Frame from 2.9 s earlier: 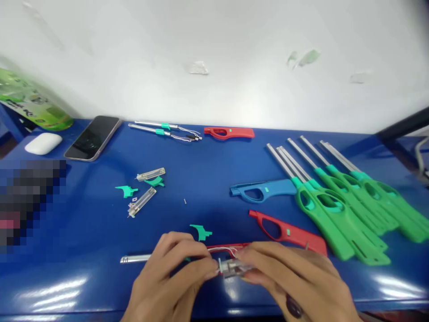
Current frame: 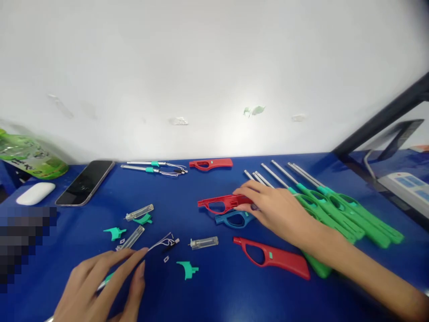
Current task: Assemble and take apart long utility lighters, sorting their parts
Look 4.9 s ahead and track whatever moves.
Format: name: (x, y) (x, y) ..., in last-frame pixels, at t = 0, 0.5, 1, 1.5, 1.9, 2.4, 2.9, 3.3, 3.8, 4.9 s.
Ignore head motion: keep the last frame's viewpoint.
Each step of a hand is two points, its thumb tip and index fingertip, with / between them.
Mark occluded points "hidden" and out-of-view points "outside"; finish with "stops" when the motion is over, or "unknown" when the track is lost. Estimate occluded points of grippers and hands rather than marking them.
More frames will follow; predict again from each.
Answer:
red lighter casing half, hollow inner side: (227, 202) (220, 199) (220, 199) (220, 199) (219, 203) (219, 203) (220, 198) (219, 198) (220, 203) (220, 174)
red lighter casing half with green switch: (271, 256) (272, 255) (259, 265) (227, 205) (220, 199) (220, 199) (220, 195) (219, 195) (219, 200) (220, 172)
red lighter casing: (212, 164) (212, 164) (212, 164) (212, 164) (212, 164) (212, 164) (211, 164) (222, 167) (213, 174) (207, 163)
small screwdriver: (311, 285) (331, 272) (321, 269) (289, 189) (270, 181) (268, 181) (267, 171) (267, 164) hidden hidden
right hand: (240, 204)/(236, 197) (281, 270)/(274, 240) (280, 269)/(265, 254) (237, 209)/(235, 194) (229, 202)/(225, 193) (227, 205)/(224, 193) (219, 170)/(217, 161) (223, 176)/(223, 166) (216, 182)/(212, 172) (220, 167)/(217, 158)

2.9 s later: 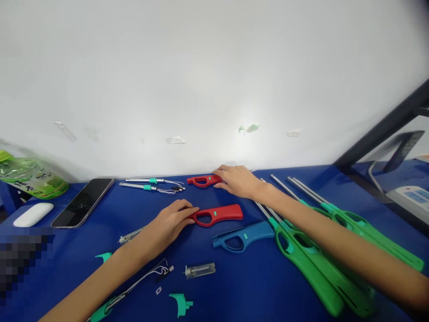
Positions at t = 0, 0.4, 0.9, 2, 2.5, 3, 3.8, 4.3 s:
red lighter casing half, hollow inner side: (218, 217) (216, 218) (217, 224) (218, 191) (215, 185) stops
red lighter casing half with green switch: (218, 214) (216, 214) (217, 220) (218, 188) (215, 182) stops
red lighter casing: (209, 181) (219, 184) (210, 191) (204, 180) (205, 175) stops
blue lighter casing: (245, 237) (245, 237) (245, 237) (245, 237) (245, 237) (245, 237) (245, 237) (237, 230)
clear fuel tank: (200, 270) (200, 270) (200, 270) (200, 270) (200, 270) (200, 270) (205, 264) (176, 236)
left hand: (191, 216)/(201, 209) (190, 217)/(200, 211) (188, 221)/(200, 216) (204, 196)/(204, 186) (201, 188)/(201, 179) unknown
right hand: (217, 187)/(215, 176) (221, 193)/(221, 182) (214, 200)/(210, 189) (218, 183)/(215, 174) (217, 184)/(215, 174) (217, 182)/(215, 173) (251, 242)/(243, 226) (241, 233)/(236, 221)

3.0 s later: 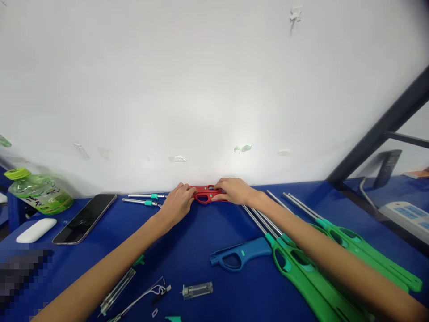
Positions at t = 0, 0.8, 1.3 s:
blue lighter casing: (243, 253) (242, 252) (234, 245)
clear fuel tank: (198, 290) (203, 283) (175, 252)
right hand: (216, 198)/(214, 189) (250, 260)/(241, 243) (239, 250)/(235, 237)

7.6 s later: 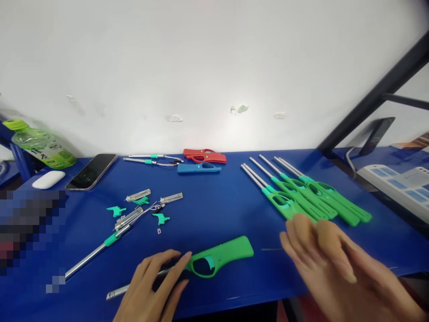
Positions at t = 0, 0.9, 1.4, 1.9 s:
green utility lighter: (204, 262) (196, 258) stops
small screwdriver: (295, 250) (260, 236) (258, 240) (256, 230)
right hand: (353, 244)/(346, 283) (294, 219)/(288, 251) (243, 242)/(242, 235) (262, 227)/(253, 228)

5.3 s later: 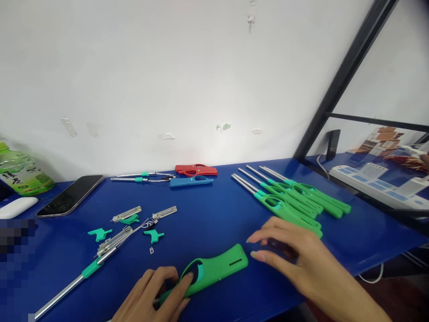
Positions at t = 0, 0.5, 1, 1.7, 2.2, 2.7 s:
metal nozzle tube with teal collar and wires: (90, 269) (90, 269) (90, 269) (107, 214) (115, 188) (131, 187)
small screwdriver: (278, 248) (265, 246) (196, 216) (219, 208) (233, 204) (231, 211)
tiny screw: hidden (241, 249) (183, 230) (176, 233) stops
right hand: (252, 249)/(248, 241) (244, 244)/(246, 254) (183, 227)/(185, 227) (206, 209)/(201, 214) (220, 203)/(216, 208) (222, 210)/(215, 214)

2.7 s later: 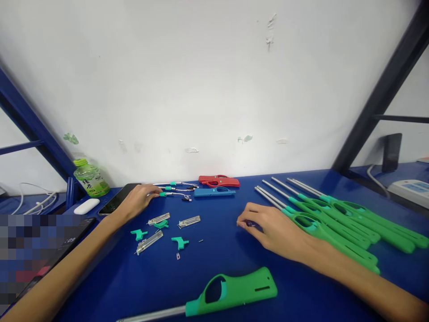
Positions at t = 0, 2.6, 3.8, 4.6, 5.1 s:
green utility lighter: (218, 293) (229, 295) (227, 286) (228, 286) (220, 294)
small screwdriver: (255, 225) (301, 295) (271, 296) (269, 286) (257, 286)
left hand: (163, 196)/(163, 190) outside/(210, 300) (194, 309)/(208, 286) (192, 310)/(210, 285) (193, 309)/(213, 281)
right hand: (245, 224)/(238, 228) (273, 286)/(248, 272) (230, 298)/(227, 267) (222, 314)/(218, 274) (215, 303)/(216, 287)

